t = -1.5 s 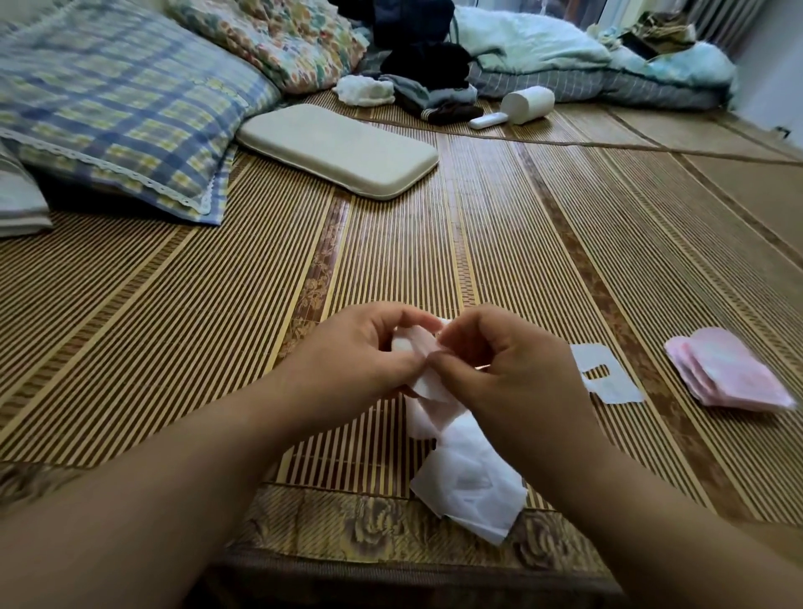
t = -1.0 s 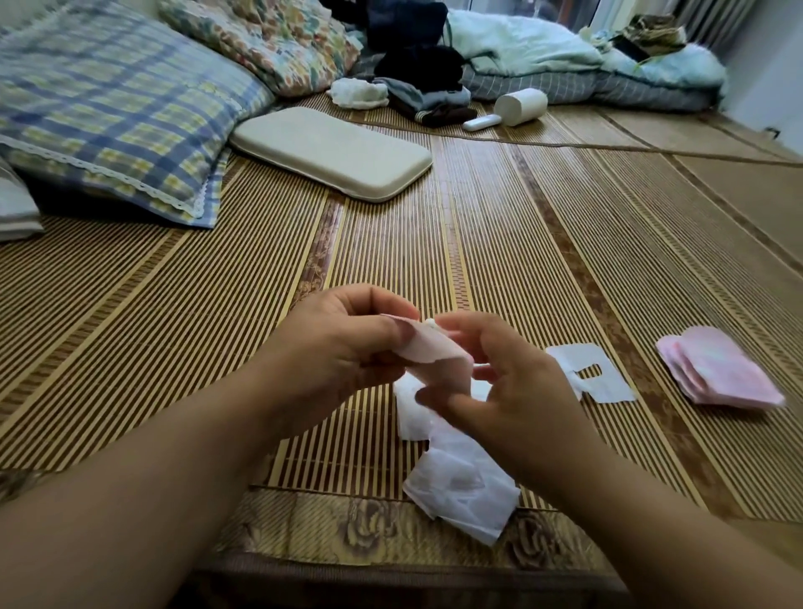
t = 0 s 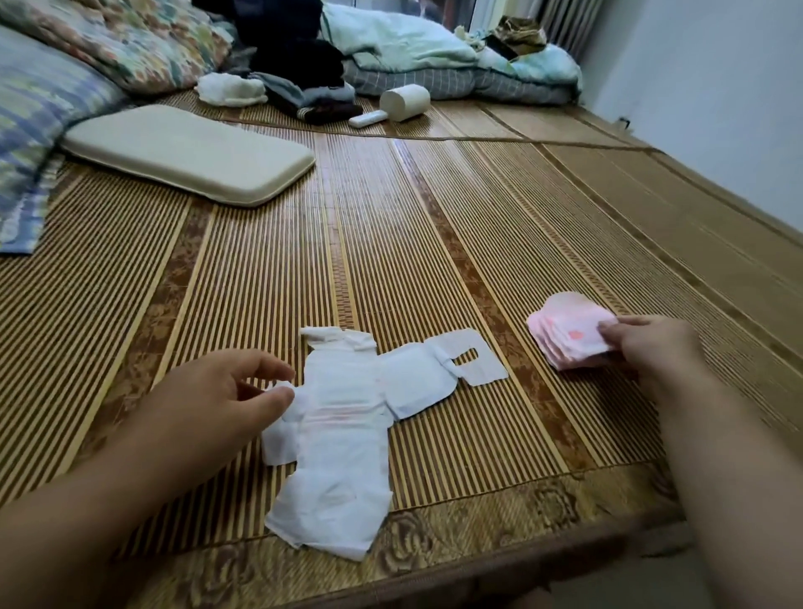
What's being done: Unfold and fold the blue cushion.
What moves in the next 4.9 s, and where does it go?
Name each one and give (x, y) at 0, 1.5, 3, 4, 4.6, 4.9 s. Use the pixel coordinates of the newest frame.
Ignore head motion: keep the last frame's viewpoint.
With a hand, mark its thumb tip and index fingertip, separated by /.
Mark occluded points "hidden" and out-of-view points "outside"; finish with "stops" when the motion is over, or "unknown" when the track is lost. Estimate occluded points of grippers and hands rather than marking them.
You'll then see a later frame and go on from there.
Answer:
pink and white eye-mask pad: (580, 325) hidden (557, 332) stops
pink and white eye-mask pad: (343, 427) (293, 396) (257, 430) (279, 431) (302, 421) (283, 416)
left hand: (295, 387)/(300, 384) (339, 397)/(342, 354) (138, 420)/(138, 433) (261, 375)/(264, 373) (225, 435)/(204, 443) (230, 394)/(225, 375)
right hand: (595, 328)/(604, 326) (346, 214)/(353, 200) (380, 330)/(372, 323) (303, 384)/(286, 337) (376, 397)/(394, 396) (361, 356)/(375, 360)

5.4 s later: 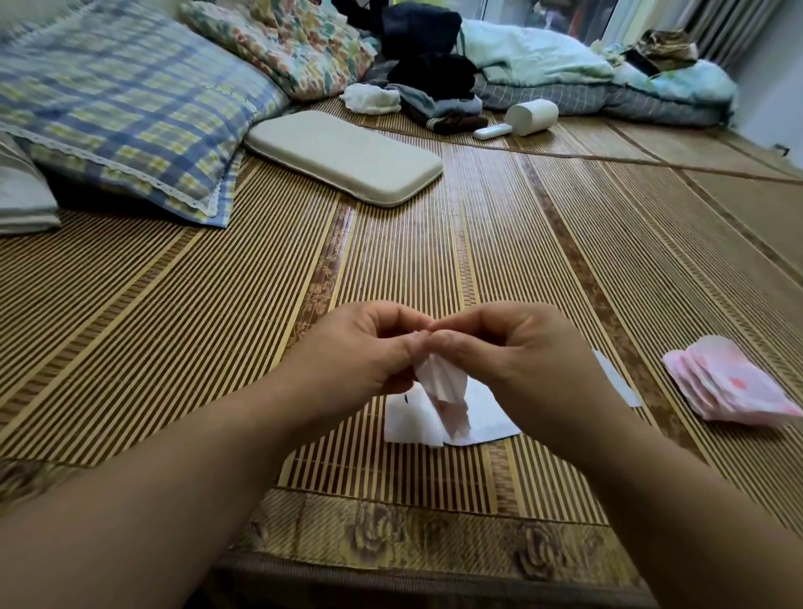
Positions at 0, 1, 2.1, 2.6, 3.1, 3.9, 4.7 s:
pink and white eye-mask pad: (443, 387) (765, 361) (751, 370) stops
blue patterned eye-mask pad with white lining: (479, 418) (479, 418) (496, 400) (469, 395) (449, 399) (449, 396) (446, 359)
left hand: (436, 340)/(448, 338) (456, 389)/(472, 387) (411, 405)/(380, 414) (356, 373)/(351, 334) (438, 374)/(436, 337) (382, 372)/(376, 378) (421, 338)/(433, 334)
right hand: (425, 336)/(422, 329) (779, 347)/(789, 356) (572, 377)/(578, 382) (529, 338)/(539, 325) (484, 344)/(473, 342) (502, 381)/(520, 383) (420, 405)/(422, 314)

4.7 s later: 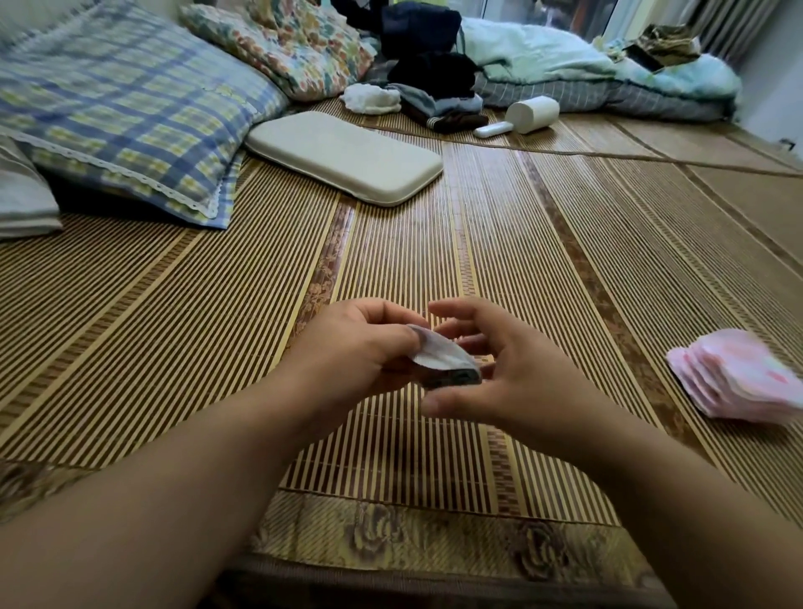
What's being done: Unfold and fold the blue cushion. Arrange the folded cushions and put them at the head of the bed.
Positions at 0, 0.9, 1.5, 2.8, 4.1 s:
blue patterned eye-mask pad with white lining: (445, 358) (796, 367) (758, 359) (601, 355) (200, 202)
stack of folded pink pads: (731, 385) (731, 385) (731, 385) (591, 313) (275, 297)
left hand: (419, 337)/(431, 333) (496, 423)/(509, 406) (489, 423)/(500, 409) (510, 419)/(502, 322) (268, 239)/(263, 160)
right hand: (417, 405)/(419, 313) (791, 357)/outside (751, 348)/(760, 371) (563, 372)/(603, 314) (309, 215)/(300, 212)

